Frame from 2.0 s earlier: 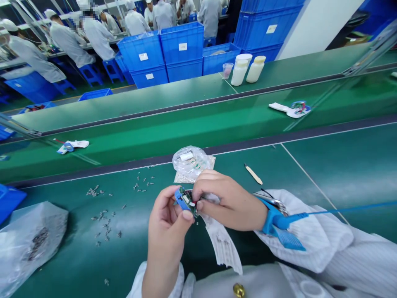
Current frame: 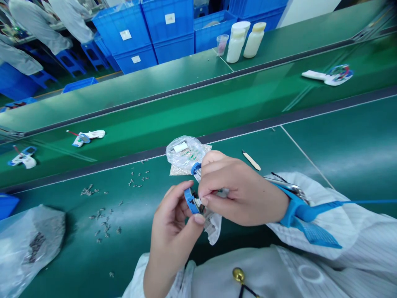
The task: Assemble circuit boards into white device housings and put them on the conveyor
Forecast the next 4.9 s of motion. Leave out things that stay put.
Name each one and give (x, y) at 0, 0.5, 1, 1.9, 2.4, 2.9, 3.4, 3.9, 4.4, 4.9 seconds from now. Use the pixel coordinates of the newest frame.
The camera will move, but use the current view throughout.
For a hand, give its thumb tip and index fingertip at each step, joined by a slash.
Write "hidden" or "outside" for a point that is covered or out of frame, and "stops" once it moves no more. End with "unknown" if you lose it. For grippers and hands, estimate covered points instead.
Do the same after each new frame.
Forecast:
white housing with circuit board: (208, 211) (206, 202) (204, 192) (235, 128) (254, 90) stops
white housing with circuit board: (88, 137) (88, 137) (88, 137) (88, 137) (88, 137) (78, 148) (132, 193) (166, 197) (186, 226) (185, 212)
left hand: (201, 209)/(191, 182) (209, 211)/(188, 180) (195, 199)/(186, 180) (204, 208)/(193, 180) (190, 196)/(193, 185) (169, 189)/(172, 183) (189, 199)/(172, 178) (175, 192)/(180, 181) (193, 199)/(179, 184) (199, 202)/(183, 187)
right hand: (203, 191)/(214, 208) (205, 192)/(208, 207) (204, 192)/(203, 210) unknown

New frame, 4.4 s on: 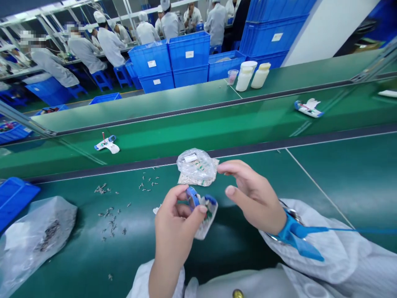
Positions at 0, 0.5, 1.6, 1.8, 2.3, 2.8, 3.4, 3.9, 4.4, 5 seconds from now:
white housing with circuit board: (202, 211) (199, 204) (212, 202) (213, 202) (215, 210) (219, 214) (214, 213) (264, 113) (321, 104) (321, 104)
white housing with circuit board: (108, 145) (108, 145) (108, 145) (108, 145) (108, 145) (108, 145) (108, 145) (108, 145) (163, 127) (184, 163)
left hand: (202, 204)/(190, 189) (208, 206)/(193, 191) (203, 199)/(193, 186) (211, 209)/(204, 185) (216, 213)/(207, 186) (215, 212)/(206, 186) (203, 212)/(201, 190) (213, 213)/(206, 184) (202, 212)/(197, 227) (197, 194)/(199, 184)
right hand: (221, 188)/(213, 173) (199, 196)/(210, 207) (212, 184)/(213, 198) (212, 193)/(219, 209) (215, 197)/(220, 211) (218, 202)/(226, 219) (220, 207)/(221, 226) (269, 108)/(269, 108) (170, 139)/(172, 137) (208, 165)/(200, 162)

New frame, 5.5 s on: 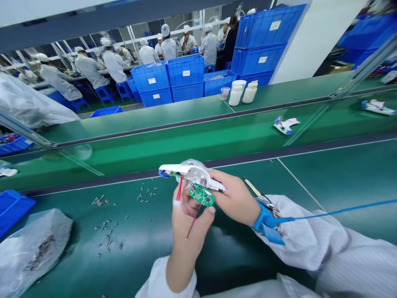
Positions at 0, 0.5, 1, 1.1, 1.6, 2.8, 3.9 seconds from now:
white housing with circuit board: (194, 178) (194, 175) (194, 179) (196, 179) (197, 205) (218, 218) (230, 230)
left hand: (212, 204)/(190, 180) (207, 204)/(189, 185) (169, 191)/(190, 188) (175, 189)/(188, 187) (189, 201)/(182, 192) (193, 201)/(196, 196) (210, 213)/(205, 191)
right hand: (209, 186)/(197, 182) (209, 194)/(203, 194) (216, 196)/(208, 191) (217, 195)/(208, 190) (207, 201)/(200, 188) (208, 196)/(215, 214) (216, 202)/(241, 210)

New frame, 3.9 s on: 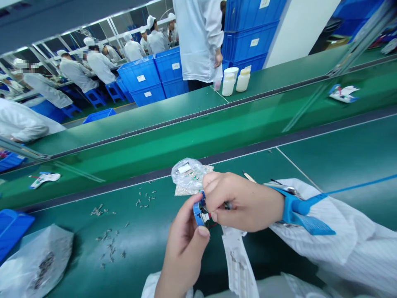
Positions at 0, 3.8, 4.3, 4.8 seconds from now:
white housing with circuit board: (228, 240) (257, 107) stops

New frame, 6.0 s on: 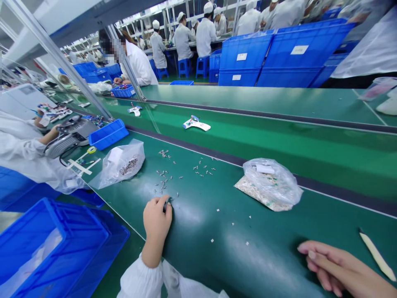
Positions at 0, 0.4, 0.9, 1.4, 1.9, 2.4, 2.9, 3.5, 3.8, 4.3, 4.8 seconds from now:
left hand: (166, 203)/(169, 197) (136, 210)/(145, 200) (189, 215)/(194, 204) (227, 183)/(227, 174) (212, 201)/(214, 195) (223, 197)/(221, 184) (233, 183)/(232, 172) (173, 199)/(169, 197) (187, 208)/(183, 208) (209, 184)/(206, 180) (176, 192)/(172, 188)
right hand: (302, 248)/(296, 251) (303, 248)/(299, 251) (304, 247)/(298, 252) (301, 246)/(297, 250) (303, 244)/(300, 251) (303, 243)/(299, 250) (307, 242)/(299, 249) stops

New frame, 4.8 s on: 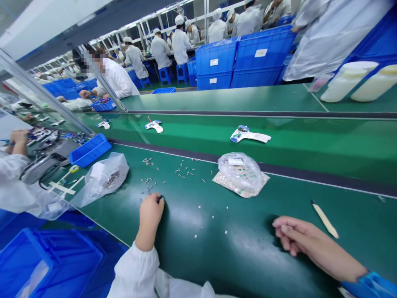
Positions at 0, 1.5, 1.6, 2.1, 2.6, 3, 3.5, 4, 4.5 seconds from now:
white housing with circuit board: (249, 135) (292, 249) (285, 252) (271, 228) (271, 207) (259, 200) (281, 232) (258, 199) (274, 197)
left hand: (164, 198)/(160, 195) (239, 192)/(248, 209) (246, 202)/(250, 220) (234, 195)/(236, 179) (229, 186)/(226, 174) (237, 197)/(232, 179) (258, 233)/(278, 215) (239, 196)/(235, 182) (244, 203)/(245, 181)
right hand: (277, 222)/(272, 228) (282, 223)/(270, 218) (286, 223)/(274, 224) (274, 237)/(259, 226) (260, 212)/(240, 195) (257, 185)/(249, 194) (245, 212)/(254, 221) (263, 188)/(255, 195) (272, 191)/(269, 207)

